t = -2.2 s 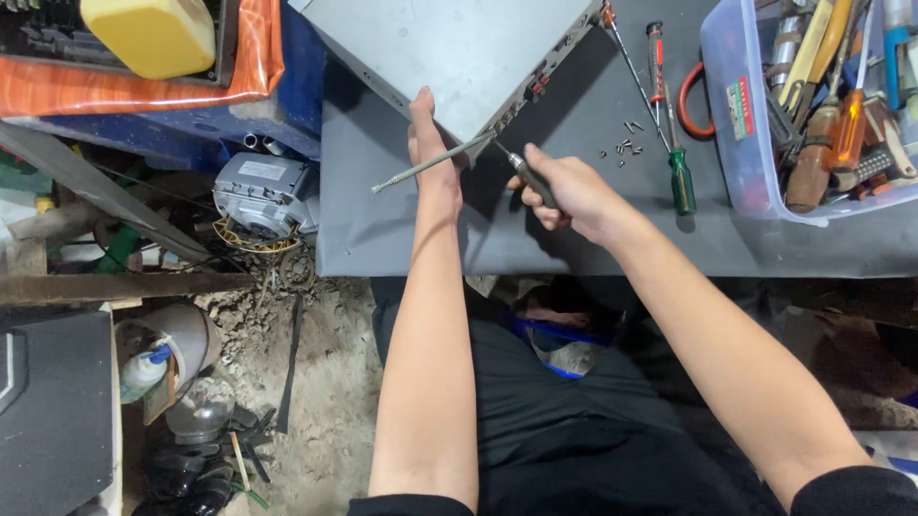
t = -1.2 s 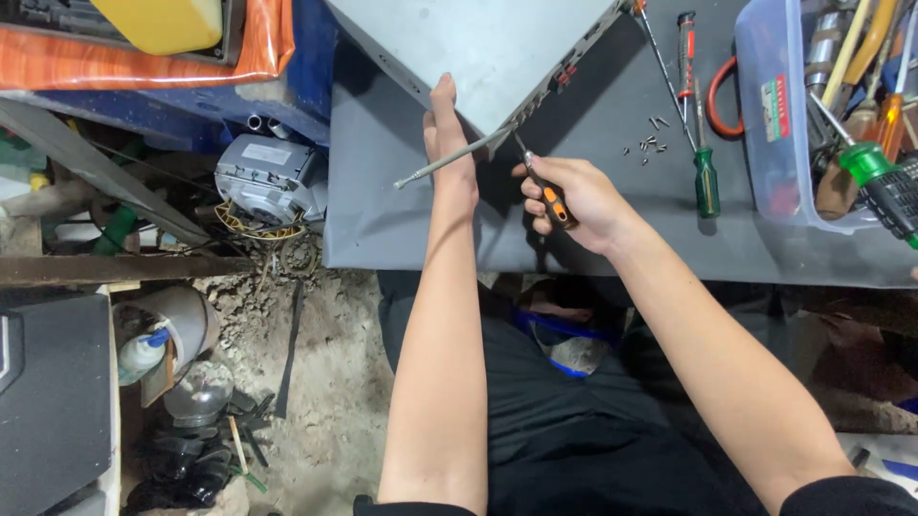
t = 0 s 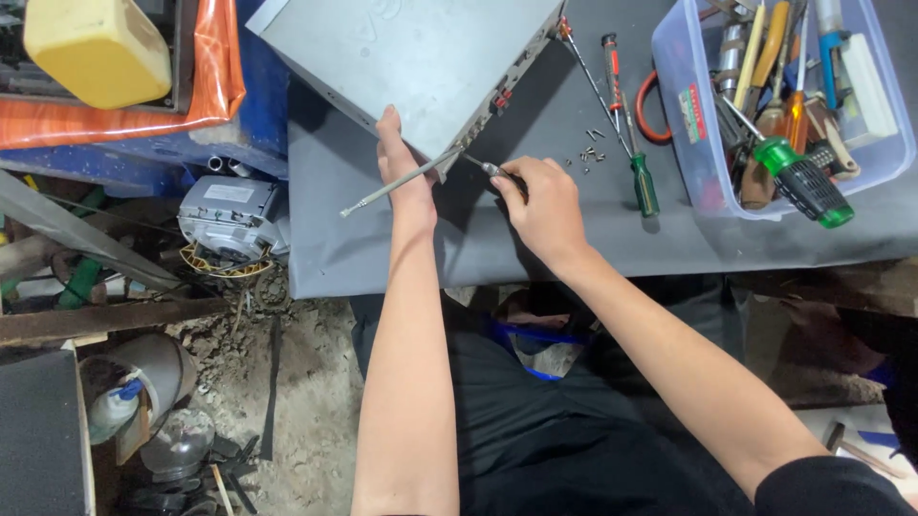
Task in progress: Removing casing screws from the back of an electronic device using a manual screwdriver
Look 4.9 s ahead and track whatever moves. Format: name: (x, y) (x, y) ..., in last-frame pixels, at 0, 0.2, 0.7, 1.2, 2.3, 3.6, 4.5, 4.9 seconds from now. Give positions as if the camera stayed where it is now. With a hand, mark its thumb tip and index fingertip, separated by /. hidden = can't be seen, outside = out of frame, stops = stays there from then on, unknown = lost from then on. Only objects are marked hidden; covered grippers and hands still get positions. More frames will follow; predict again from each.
silver electronic device with antenna: (416, 50) (415, 47) (416, 43) (415, 34) stops
black and orange screwdriver: (506, 178) (504, 183) (506, 183) (504, 181) (503, 186) (508, 179) (504, 181) (530, 151)
right hand: (498, 177)/(502, 173) (494, 180)/(502, 176) (503, 179)/(497, 180) (500, 173)/(498, 169) (509, 175)/(502, 205) (507, 184)/(512, 175) (497, 188)/(506, 166) (525, 150)/(541, 120)

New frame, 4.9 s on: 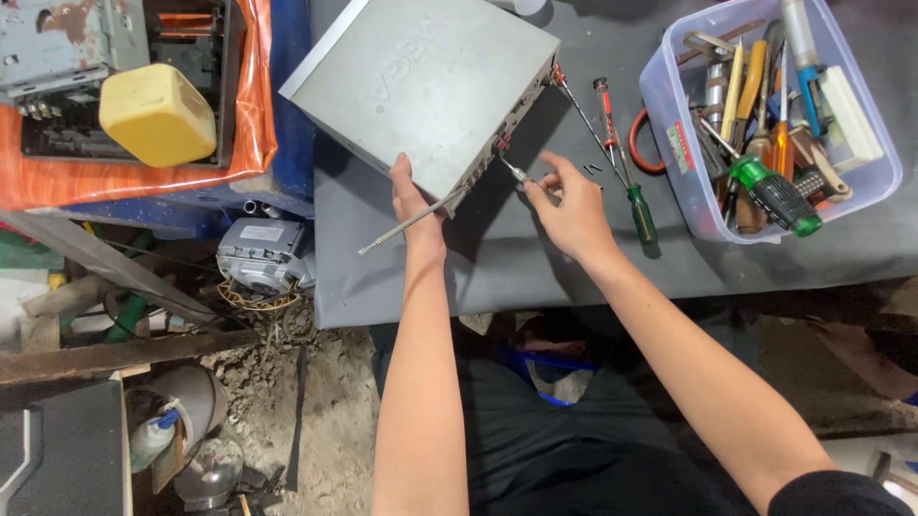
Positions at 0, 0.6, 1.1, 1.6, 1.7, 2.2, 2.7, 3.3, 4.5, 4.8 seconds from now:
black and orange screwdriver: (534, 186) (513, 213) (512, 214) (511, 212) (511, 212) (508, 216) (510, 216) (508, 224) stops
right hand: (528, 185)/(542, 157) (510, 210)/(507, 210) (508, 210)/(507, 213) (512, 210)/(509, 214) (511, 209)/(509, 216) (508, 214)/(498, 226) stops

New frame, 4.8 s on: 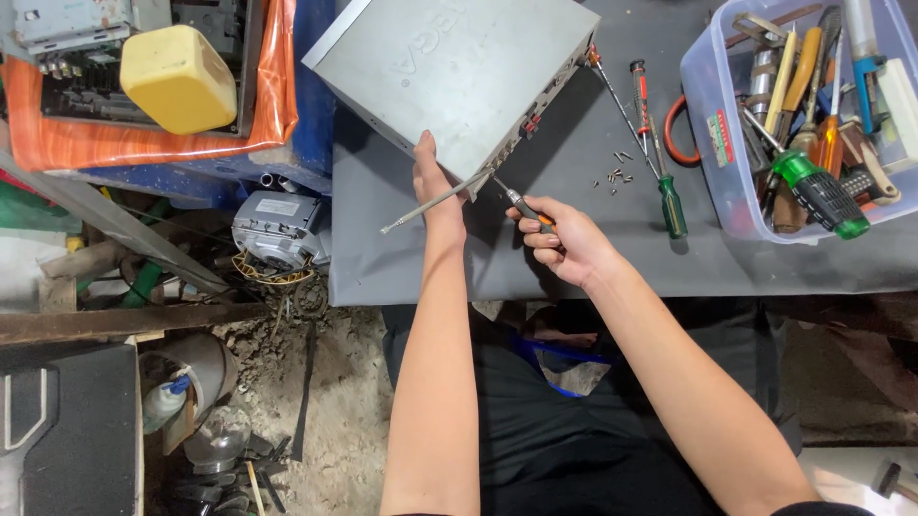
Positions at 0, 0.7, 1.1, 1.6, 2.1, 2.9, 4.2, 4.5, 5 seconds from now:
right hand: (526, 199)/(514, 212) (519, 196)/(513, 218) (511, 209)/(521, 205) (519, 205)/(531, 207) (530, 199)/(525, 218) (525, 208)/(534, 202) (528, 210)/(532, 197) (520, 195)/(534, 191) (528, 208)/(536, 181)

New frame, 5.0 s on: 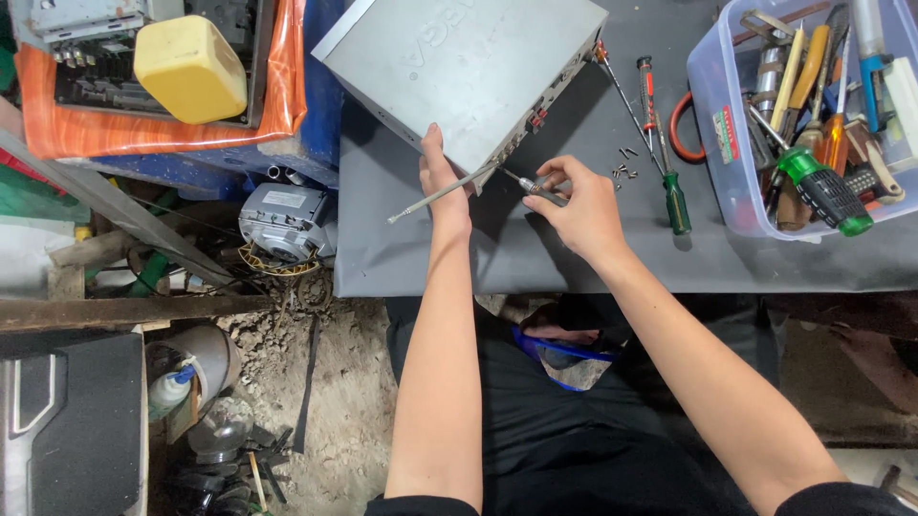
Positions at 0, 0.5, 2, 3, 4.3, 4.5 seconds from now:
black and orange screwdriver: (542, 192) (558, 199) (634, 190) (664, 195) (665, 171) (666, 158)
slim green-handled screwdriver: (671, 179) (671, 179) (661, 172) (667, 188) (692, 154) (690, 155)
left hand: (436, 121)/(440, 143) (435, 117)/(440, 141) (443, 123)/(433, 126) (447, 104)/(425, 112) (448, 95)/(442, 111) (447, 106)/(446, 126)
right hand: (533, 202)/(541, 175) (544, 204)/(556, 191) (616, 189)/(617, 180) (654, 192)/(662, 182) (662, 178)/(674, 150) (660, 178)/(662, 147)

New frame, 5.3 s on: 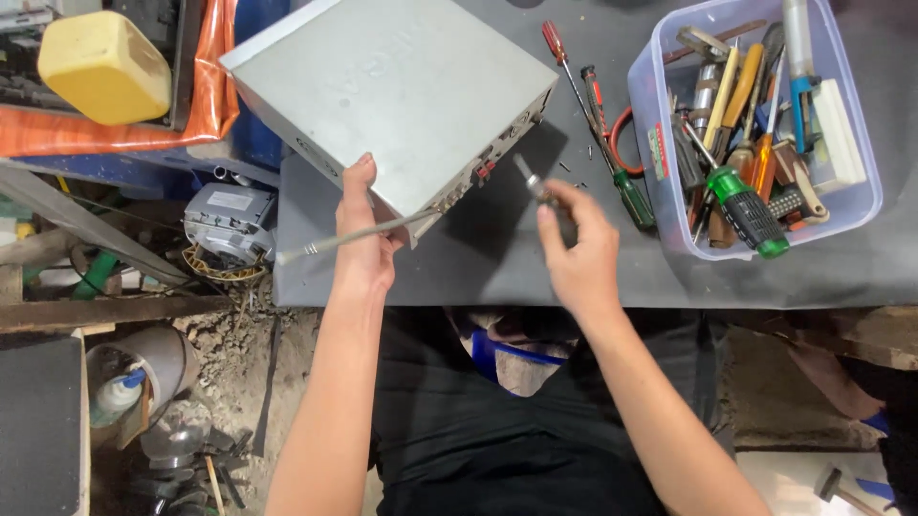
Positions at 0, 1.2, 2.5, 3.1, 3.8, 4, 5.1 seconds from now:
silver electronic device with antenna: (390, 97) (392, 71) (385, 88) (389, 90) (388, 94) (389, 94) (392, 105)
black and orange screwdriver: (549, 205) (510, 204) (483, 207) (485, 209) (488, 212) (489, 211) (490, 227)
left hand: (365, 164)/(377, 179) (321, 137)/(388, 152) (324, 141)/(394, 158) (329, 145)/(397, 161) (337, 150)/(396, 166) (336, 150)/(396, 167) (352, 163)/(398, 178)
right hand: (543, 208)/(548, 184) (504, 207)/(495, 202) (485, 205)/(470, 206) (488, 204)/(469, 208) (489, 207)/(470, 210) (490, 206)/(471, 211) (485, 213)/(488, 245)

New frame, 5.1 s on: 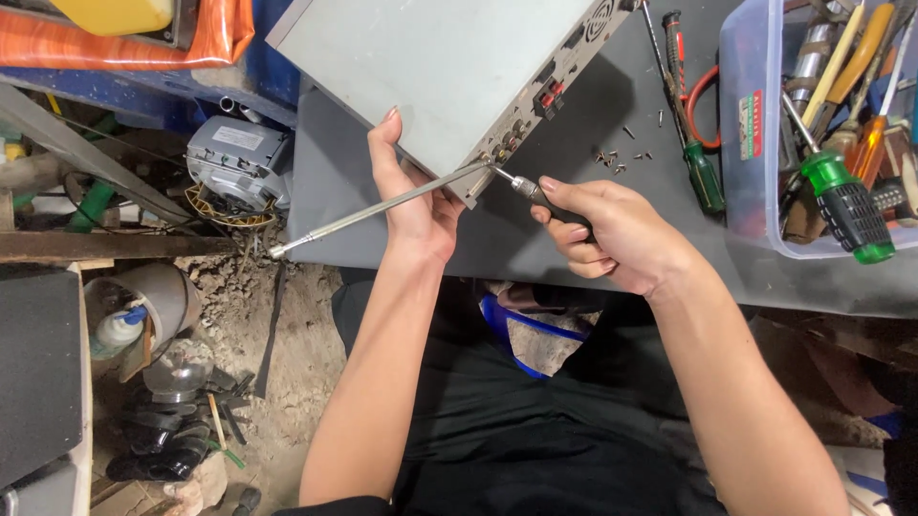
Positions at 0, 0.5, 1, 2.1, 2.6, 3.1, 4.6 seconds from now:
silver electronic device with antenna: (442, 40) (440, 36) (437, 29) (443, 37) (448, 41) (450, 39) (443, 13)
black and orange screwdriver: (546, 201) (537, 197) (539, 194) (528, 201) (528, 208) (527, 206) (524, 190)
left hand: (394, 110)/(438, 131) (393, 110)/(439, 114) (388, 106)/(441, 117) (421, 109)/(426, 127) (429, 112)/(452, 191) (416, 159)/(389, 164) (476, 160)/(442, 100)
right hand: (542, 184)/(542, 221) (532, 193)/(556, 224) (519, 200)/(537, 190) (527, 194)/(518, 223) (528, 194)/(510, 217) (528, 194)/(513, 219) (512, 161)/(512, 201)

